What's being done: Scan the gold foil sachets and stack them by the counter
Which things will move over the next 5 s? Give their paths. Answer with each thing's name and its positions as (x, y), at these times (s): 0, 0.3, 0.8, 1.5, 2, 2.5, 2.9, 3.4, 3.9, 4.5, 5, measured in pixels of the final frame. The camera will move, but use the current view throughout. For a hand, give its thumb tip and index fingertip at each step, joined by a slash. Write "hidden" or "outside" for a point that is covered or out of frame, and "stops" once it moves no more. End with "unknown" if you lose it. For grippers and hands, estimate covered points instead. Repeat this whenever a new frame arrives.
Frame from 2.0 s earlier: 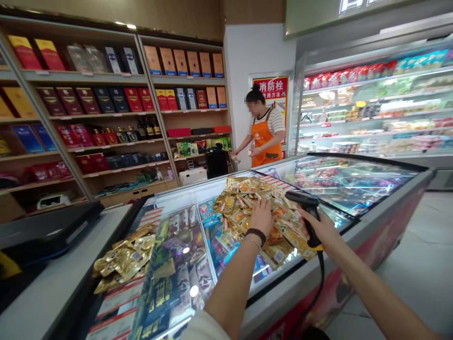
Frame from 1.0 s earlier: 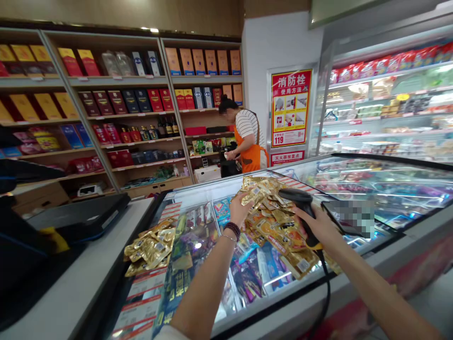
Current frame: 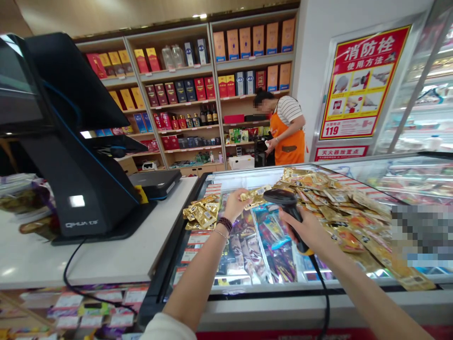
black handheld barcode scanner: (289, 209) (290, 210) (288, 211) (294, 214) (379, 218) (388, 224) (388, 224) (342, 214) (290, 214) (282, 214) (285, 213)
gold foil sachet: (255, 196) (255, 197) (222, 201) (210, 205) hidden hidden hidden hidden hidden hidden hidden
gold foil sachet: hidden hidden hidden hidden hidden (314, 227) (312, 218) (280, 191) (256, 189) (252, 192) (232, 193)
left hand: (252, 200)/(249, 194) (251, 201)/(249, 195) (217, 205)/(216, 199) (208, 201)/(207, 196) (307, 217)/(305, 207) (320, 237)/(322, 220) (307, 212)/(312, 213) (280, 199)/(281, 200) (249, 194)/(250, 196) (245, 196)/(247, 197) (226, 195)/(227, 191)
right hand: (279, 211)/(285, 220) (280, 212)/(284, 220) (278, 212)/(283, 220) (285, 212)/(291, 222) (363, 212)/(366, 222) (380, 218)/(376, 224) (376, 218)/(376, 226) (332, 212)/(335, 222) (282, 221)/(290, 228) (275, 222)/(283, 229) (277, 219)/(286, 229)

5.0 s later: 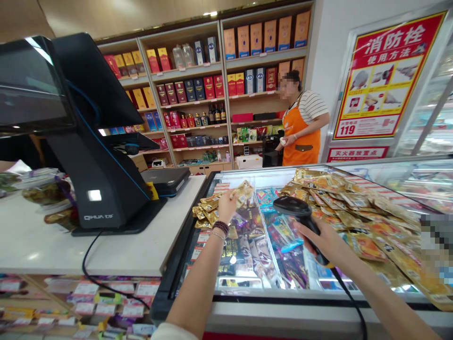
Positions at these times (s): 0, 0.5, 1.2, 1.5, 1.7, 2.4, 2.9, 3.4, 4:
black handheld barcode scanner: (302, 216) (324, 220) (419, 227) (407, 229) (408, 228) (368, 216) (296, 212) (284, 215) (303, 214)
gold foil sachet: (243, 193) (218, 203) hidden hidden hidden hidden hidden hidden hidden
gold foil sachet: hidden hidden hidden (317, 221) (301, 193) (310, 193) (266, 187) (254, 192) (219, 193)
left hand: (236, 194)/(237, 190) (213, 197)/(210, 193) (327, 223)/(321, 213) (313, 214)/(313, 216) (297, 202)/(299, 202) (306, 199)/(306, 199) (262, 192)/(260, 191) (249, 197)/(248, 195) (215, 194)/(216, 189)
right hand: (293, 222)/(302, 233) (315, 222)/(322, 235) (400, 220)/(402, 236) (390, 221)/(392, 234) (391, 221)/(391, 233) (356, 219)/(361, 231) (289, 221)/(297, 228) (276, 222)/(284, 231) (294, 218)/(300, 228)

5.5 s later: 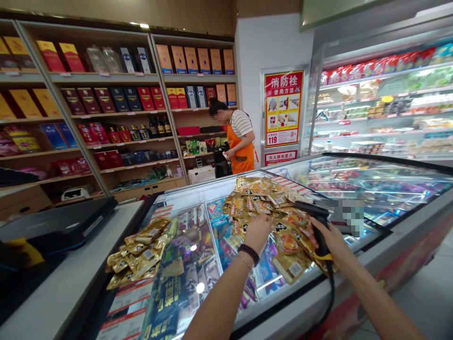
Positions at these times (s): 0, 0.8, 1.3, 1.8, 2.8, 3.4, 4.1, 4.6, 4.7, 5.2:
black handheld barcode scanner: (317, 220) (275, 218) (276, 217) (256, 218) (230, 233) (247, 224) (278, 221) (313, 211) (315, 211) (313, 225)
gold foil sachet: (273, 218) (229, 214) (233, 225) (215, 209) (202, 219) (177, 218) (155, 232) hidden hidden hidden
left hand: (269, 226)/(273, 224) (227, 217)/(228, 214) (232, 227)/(229, 218) (213, 215)/(211, 211) (201, 227)/(199, 222) (170, 226)/(166, 217) (148, 231)/(143, 230) (234, 217)/(230, 204) (248, 218)/(245, 204) (253, 214)/(254, 214)
right hand: (307, 218)/(310, 222) (269, 227)/(279, 235) (268, 226)/(277, 234) (249, 230)/(259, 237) (222, 245)/(232, 250) (237, 234)/(247, 243) (265, 228)/(274, 230) (299, 211)/(306, 216) (301, 214)/(309, 220) (301, 224)/(310, 235)

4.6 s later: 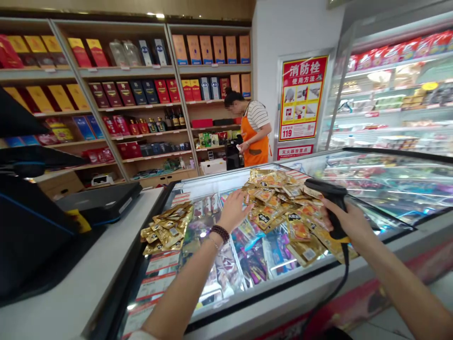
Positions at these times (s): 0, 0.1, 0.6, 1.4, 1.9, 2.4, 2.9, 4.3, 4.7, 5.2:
black handheld barcode scanner: (333, 200) (334, 200) (330, 215) (321, 213) (251, 217) (238, 223) (238, 224) (195, 223) (218, 215) (311, 197)
gold foil sachet: hidden hidden (269, 199) (261, 199) (226, 199) (222, 201) (220, 203) (169, 220) (178, 212) (168, 218)
left hand: (250, 204)/(246, 192) (264, 206)/(260, 193) (267, 202)/(268, 203) (254, 198)/(253, 198) (213, 199)/(216, 198) (210, 202)/(213, 201) (208, 202)/(212, 202) (155, 229)/(151, 222) (171, 211)/(166, 202) (271, 204)/(269, 191)
right hand: (318, 199)/(324, 205) (319, 202)/(327, 209) (318, 212)/(326, 224) (311, 212)/(319, 223) (244, 227)/(254, 234) (233, 233)/(243, 240) (233, 234)/(239, 238) (185, 232)/(197, 234) (210, 218)/(217, 224) (300, 196)/(305, 205)

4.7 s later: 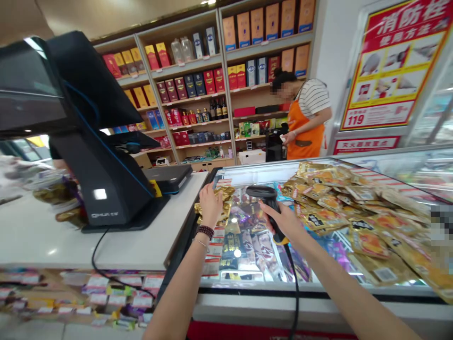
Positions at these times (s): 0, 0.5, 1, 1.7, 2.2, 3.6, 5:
black handheld barcode scanner: (268, 202) (406, 203) (416, 223) (406, 221) (393, 216) (380, 211) (304, 201)
gold foil sachet: hidden hidden (329, 196) (310, 191) (327, 196) (324, 176) (233, 189)
left hand: (219, 191)/(215, 183) (329, 203)/(328, 187) (340, 210)/(339, 206) (308, 193)/(312, 192) (317, 193)/(319, 193) (320, 178)/(320, 178) (226, 189)/(227, 188)
right hand: (260, 204)/(265, 211) (385, 200)/(391, 212) (398, 215)/(402, 227) (387, 217)/(398, 230) (377, 218)/(388, 229) (367, 217)/(372, 225) (293, 203)/(300, 214)

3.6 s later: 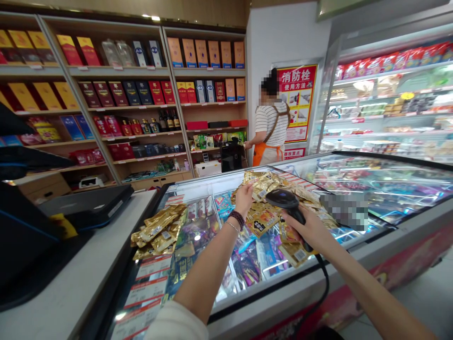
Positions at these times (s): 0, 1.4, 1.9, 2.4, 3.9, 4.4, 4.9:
black handheld barcode scanner: (289, 207) (242, 209) (219, 213) hidden (312, 208) (310, 210) (298, 207)
gold foil sachet: (259, 183) (180, 208) (158, 222) (164, 219) stops
gold foil sachet: hidden hidden hidden hidden (268, 219) (266, 221) (257, 203)
left hand: (255, 186)/(256, 186) (170, 210)/(173, 208) (143, 225)/(146, 223) (149, 228)/(153, 220) (266, 228)/(264, 217) (258, 221)/(263, 215) (259, 205)/(258, 202)
right hand: (282, 214)/(287, 219) (233, 213)/(241, 222) (211, 217)/(219, 226) unknown

